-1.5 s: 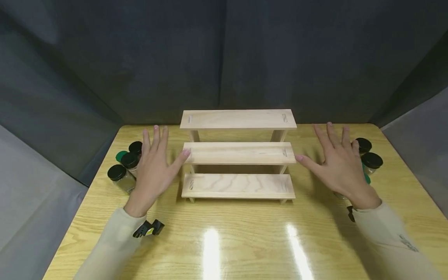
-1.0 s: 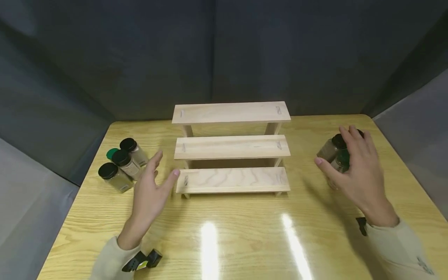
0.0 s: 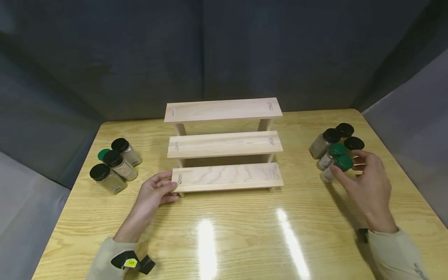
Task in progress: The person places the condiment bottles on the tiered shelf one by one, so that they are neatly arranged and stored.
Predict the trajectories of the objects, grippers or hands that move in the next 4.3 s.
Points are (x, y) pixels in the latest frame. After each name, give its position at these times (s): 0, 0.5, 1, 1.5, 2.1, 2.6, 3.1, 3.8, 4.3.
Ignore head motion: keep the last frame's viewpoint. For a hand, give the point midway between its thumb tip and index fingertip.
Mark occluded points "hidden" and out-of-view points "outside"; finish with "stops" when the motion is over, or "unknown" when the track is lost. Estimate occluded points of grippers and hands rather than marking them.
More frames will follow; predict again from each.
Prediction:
small green-capped spice bottle: (336, 170) (334, 170) (331, 170) (322, 162) (302, 156) (275, 151) (249, 137) (217, 117) (195, 106)
right hand: (347, 159) (345, 162) (344, 160) (337, 152) (320, 143) (297, 136) (269, 120) (231, 102) (208, 92)

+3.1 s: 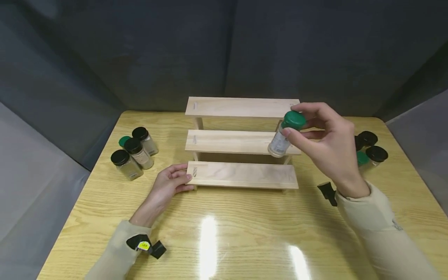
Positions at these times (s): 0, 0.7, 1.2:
small green-capped spice bottle: (286, 135) (251, 114) (229, 101)
right hand: (293, 121) (255, 100) (233, 89)

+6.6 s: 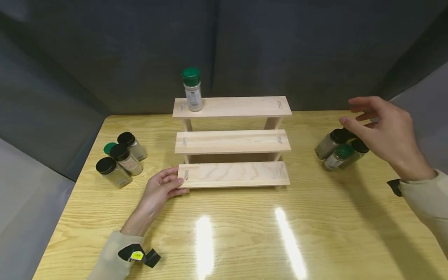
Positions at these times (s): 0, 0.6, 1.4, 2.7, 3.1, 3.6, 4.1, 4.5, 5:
black-capped square spice jar: (355, 152) (355, 152) (355, 152) (356, 151) (355, 152) (361, 155) (379, 149) (383, 146) (382, 135)
right hand: (348, 110) (368, 126) (371, 140) (363, 147) (362, 147) (370, 146) (392, 139) (397, 137) (397, 123)

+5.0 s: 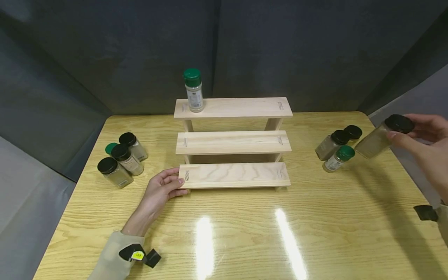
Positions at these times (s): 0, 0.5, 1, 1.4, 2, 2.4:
black-capped square spice jar: (383, 136) (365, 126) (352, 117) (338, 109) (316, 100) (298, 89)
right hand: (398, 125) (379, 114) (364, 105) (349, 99) (328, 88) (312, 80)

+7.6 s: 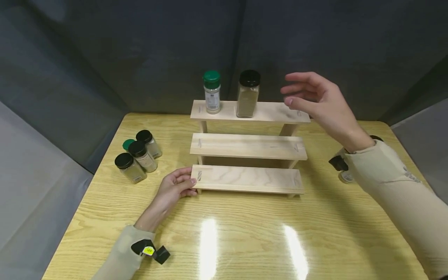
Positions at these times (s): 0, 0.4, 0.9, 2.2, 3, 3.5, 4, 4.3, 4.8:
small green-capped spice bottle: (346, 177) (346, 177) (346, 177) (346, 177) (346, 177) (346, 177) (360, 169) (360, 170) (369, 167)

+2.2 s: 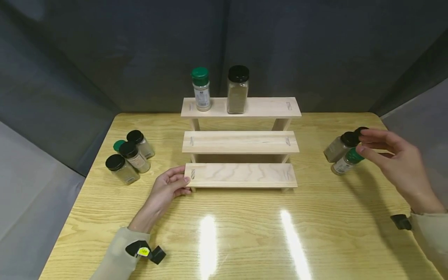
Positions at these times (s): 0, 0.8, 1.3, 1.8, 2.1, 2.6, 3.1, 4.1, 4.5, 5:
small green-capped spice bottle: (347, 162) (347, 162) (347, 162) (348, 160) (348, 162) (355, 159) (351, 145) (327, 112) (316, 100) (303, 90)
right hand: (362, 139) (362, 148) (360, 151) (357, 152) (359, 152) (367, 149) (363, 134) (342, 99) (329, 87) (316, 77)

